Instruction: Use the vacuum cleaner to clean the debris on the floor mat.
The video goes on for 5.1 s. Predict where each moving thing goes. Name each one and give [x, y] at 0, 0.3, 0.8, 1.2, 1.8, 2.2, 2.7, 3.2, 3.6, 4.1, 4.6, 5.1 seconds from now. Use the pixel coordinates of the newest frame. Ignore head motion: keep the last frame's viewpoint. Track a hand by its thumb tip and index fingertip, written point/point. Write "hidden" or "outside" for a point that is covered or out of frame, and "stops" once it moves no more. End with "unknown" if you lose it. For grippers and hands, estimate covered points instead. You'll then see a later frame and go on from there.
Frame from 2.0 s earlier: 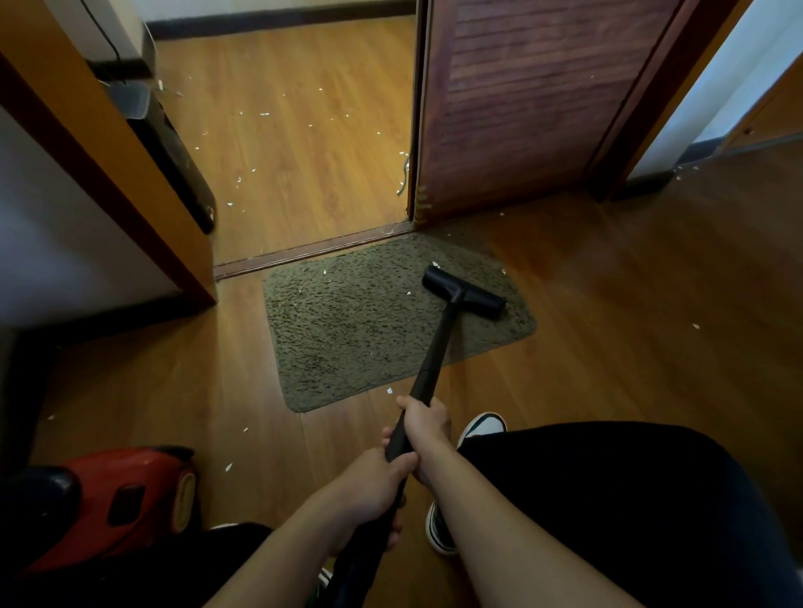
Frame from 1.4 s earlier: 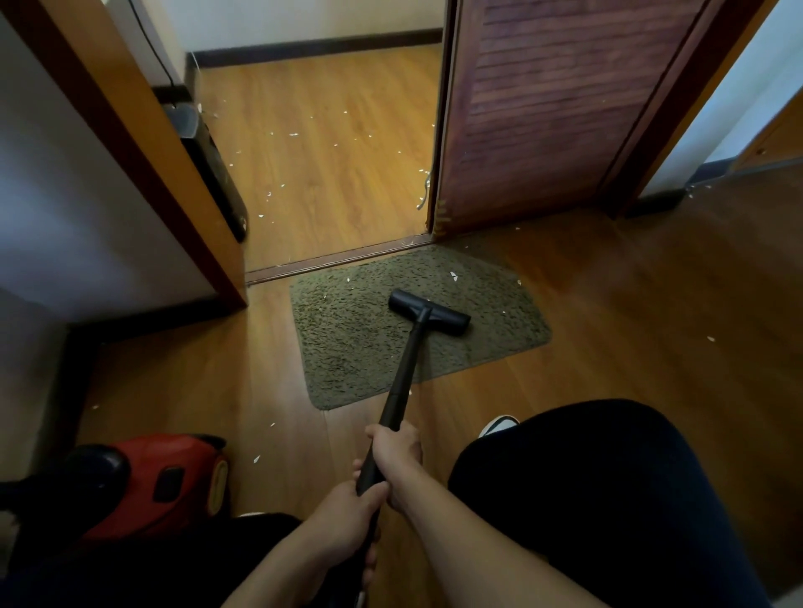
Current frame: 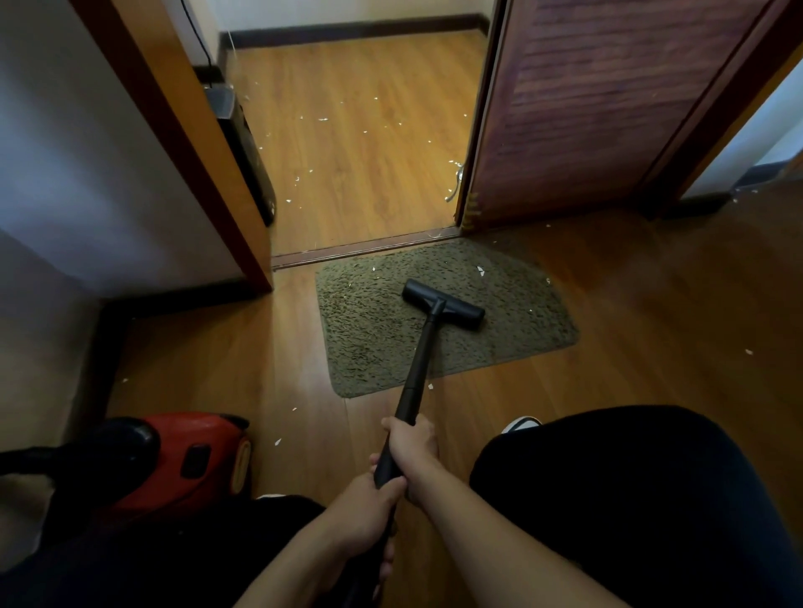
black vacuum wand with floor nozzle: [412, 395] [438, 356] [467, 311] [467, 317] [453, 367] [458, 330] [462, 304] [463, 373] [508, 395] [518, 350] [497, 383] [521, 325]
left hand: [401, 475]/[395, 478] [432, 416]/[428, 420] [462, 352]/[460, 360] [459, 362]/[457, 370] [435, 430]/[432, 429] [445, 378]/[444, 377] [453, 342]/[451, 352] [447, 429]/[445, 429] [495, 452]/[491, 464] [506, 397]/[496, 390] [485, 438]/[478, 441] [508, 366]/[500, 368]
right hand: [388, 423]/[395, 421] [414, 377]/[419, 379] [447, 329]/[452, 333] [438, 333]/[444, 339] [421, 386]/[427, 387] [427, 341]/[432, 346] [441, 319]/[446, 322] [435, 392]/[441, 391] [472, 409]/[476, 408] [486, 363]/[491, 366] [463, 388]/[469, 395] [491, 338]/[498, 345]

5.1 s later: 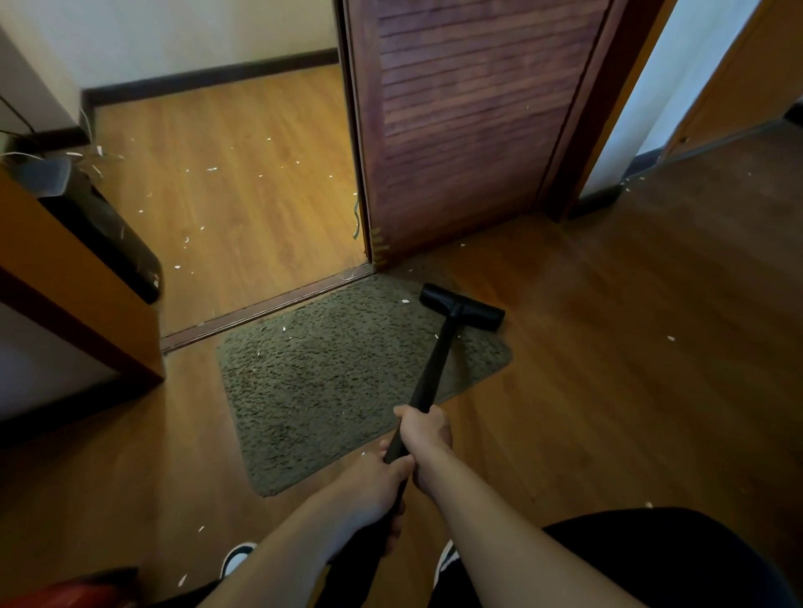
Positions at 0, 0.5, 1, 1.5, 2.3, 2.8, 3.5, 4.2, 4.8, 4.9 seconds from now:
black vacuum wand with floor nozzle: [424, 392] [439, 362] [413, 423] [414, 448] [395, 449] [384, 505] [413, 452] [348, 436] [363, 368] [361, 377]
left hand: [409, 458]/[404, 458] [427, 415]/[424, 442] [390, 496]/[393, 479] [394, 535]/[395, 541] [380, 539]/[377, 546] outside [402, 539]/[403, 552] [332, 517]/[336, 523] [356, 424]/[356, 437] [351, 435]/[351, 453]
right hand: [397, 411]/[409, 414] [413, 376]/[422, 380] [373, 439]/[385, 438] [375, 470]/[388, 465] [369, 472]/[375, 468] [359, 528]/[367, 514] [388, 469]/[398, 467] [319, 456]/[329, 453] [345, 389]/[355, 389] [342, 399]/[353, 398]

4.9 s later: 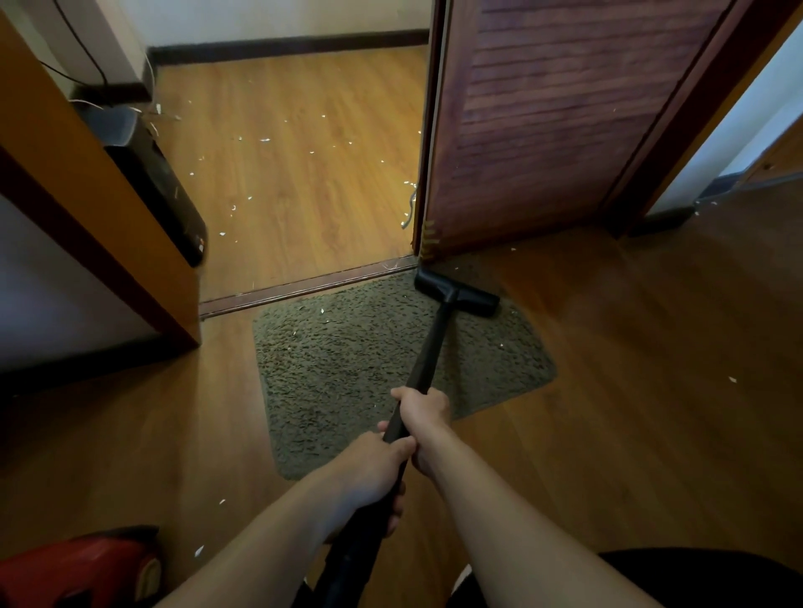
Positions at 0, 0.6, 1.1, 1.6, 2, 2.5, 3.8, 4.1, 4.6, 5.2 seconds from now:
black vacuum wand with floor nozzle: [420, 377] [383, 469] [439, 364] [454, 345] [423, 396] [304, 500] [233, 545] [247, 461] [240, 390] [206, 401]
left hand: [411, 440]/[408, 459] [368, 579]/[371, 583] [430, 430]/[428, 454] [446, 399]/[448, 426] [410, 474]/[413, 482] outside outside [228, 605]/outside [213, 454]/[219, 469] [168, 475]/[180, 482]
right hand: [394, 396]/[403, 396] [349, 497]/[358, 489] [415, 385]/[421, 386] [428, 363]/[436, 364] [396, 418]/[403, 415] [280, 536]/[291, 522] [223, 573]/[244, 552] [231, 488]/[266, 456] [223, 420]/[240, 397] [185, 423]/[216, 405]

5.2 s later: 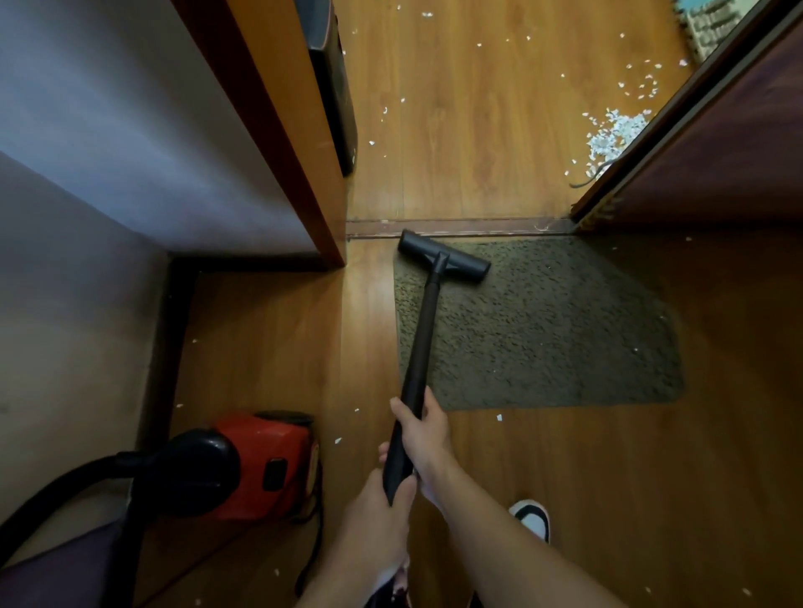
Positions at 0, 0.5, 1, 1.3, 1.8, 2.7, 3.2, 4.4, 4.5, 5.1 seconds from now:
black vacuum wand with floor nozzle: [413, 390] [436, 349] [410, 415] [419, 424] [432, 359] [428, 345] [405, 404] [435, 488] [466, 491] [626, 466]
left hand: [404, 467]/[398, 460] [434, 414]/[432, 421] [402, 500]/[391, 494] [412, 508]/[403, 505] [433, 427]/[428, 434] [430, 410]/[427, 424] [401, 478]/[383, 463] [417, 592]/[405, 577] [445, 591]/[431, 585] [626, 540]/[589, 520]
right hand: [392, 401]/[408, 383] [419, 357]/[426, 355] [391, 424]/[401, 411] [401, 430]/[411, 416] [416, 366]/[425, 361] [414, 354]/[417, 354] [389, 411]/[396, 400] [411, 493]/[421, 479] [444, 495]/[447, 488] [601, 459]/[598, 462]

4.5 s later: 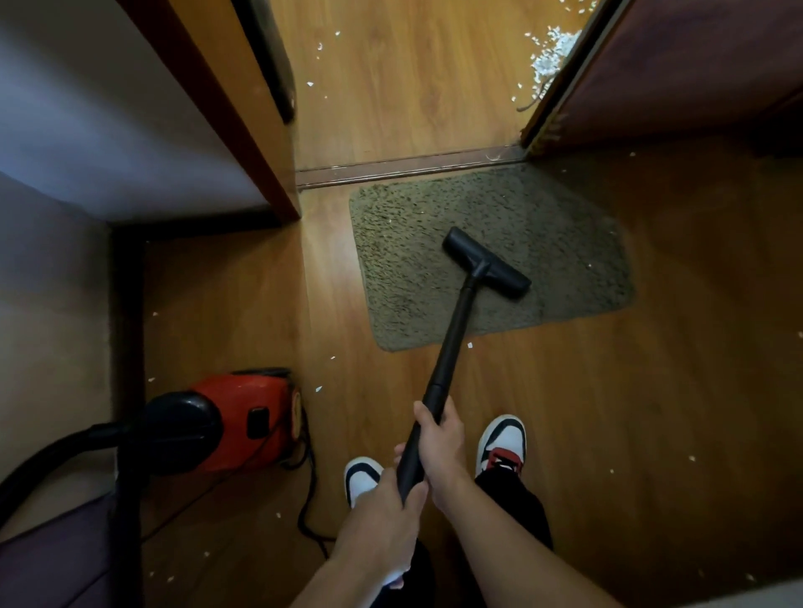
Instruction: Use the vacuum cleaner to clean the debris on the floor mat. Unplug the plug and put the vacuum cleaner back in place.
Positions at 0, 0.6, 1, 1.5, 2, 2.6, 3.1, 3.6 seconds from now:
black vacuum wand with floor nozzle: [435, 395] [578, 354] [604, 352] [569, 363] [596, 326] [543, 352] [442, 377] [362, 360]
left hand: [422, 475]/[411, 476] [578, 410]/[548, 404] [599, 407]/[569, 407] [558, 421]/[533, 426] [587, 377]/[560, 385] [531, 410]/[519, 425] [421, 445]/[409, 452] [339, 399]/[311, 403]
right hand: [417, 404]/[420, 398] [556, 353]/[555, 359] [579, 350]/[577, 356] [545, 365]/[545, 370] [571, 329]/[569, 336] [519, 354]/[523, 359] [416, 381]/[428, 381] [370, 364]/[391, 333]

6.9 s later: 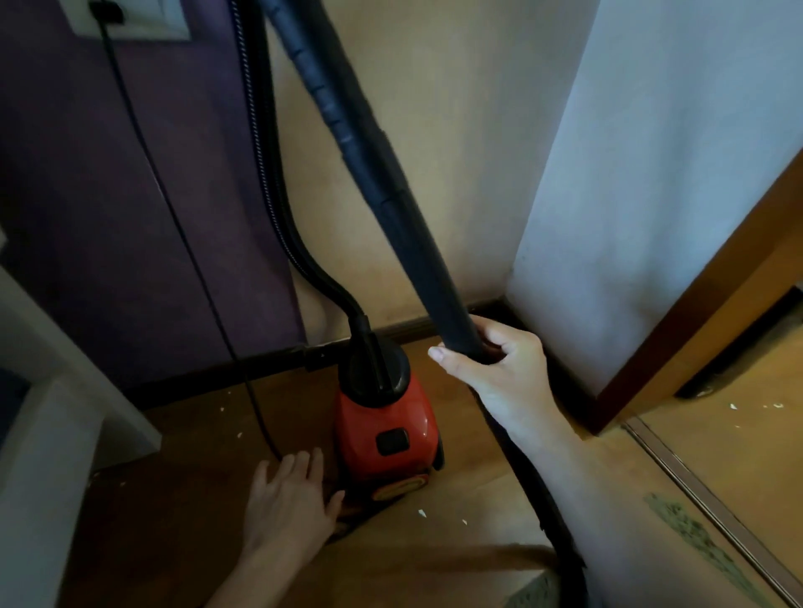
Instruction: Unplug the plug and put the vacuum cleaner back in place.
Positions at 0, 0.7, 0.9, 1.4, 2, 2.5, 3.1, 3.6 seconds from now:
black vacuum wand with floor nozzle: [470, 351] [433, 255] [452, 233] [376, 185] [333, 187] [339, 189] [347, 192] [420, 205]
black power plug with cord: [107, 13] [107, 13] [107, 13] [107, 13] [107, 13] [143, 64] [185, 122] [324, 305]
left hand: [347, 479]/[323, 432] [220, 324]/[194, 266] [206, 268]/[171, 214] [195, 145]/[137, 118] [137, 45]/[87, 39] unknown
right hand: [434, 357]/[438, 341] [400, 243]/[407, 239] [417, 220]/[426, 229] [343, 197]/[363, 189] [304, 205]/[327, 221] unknown

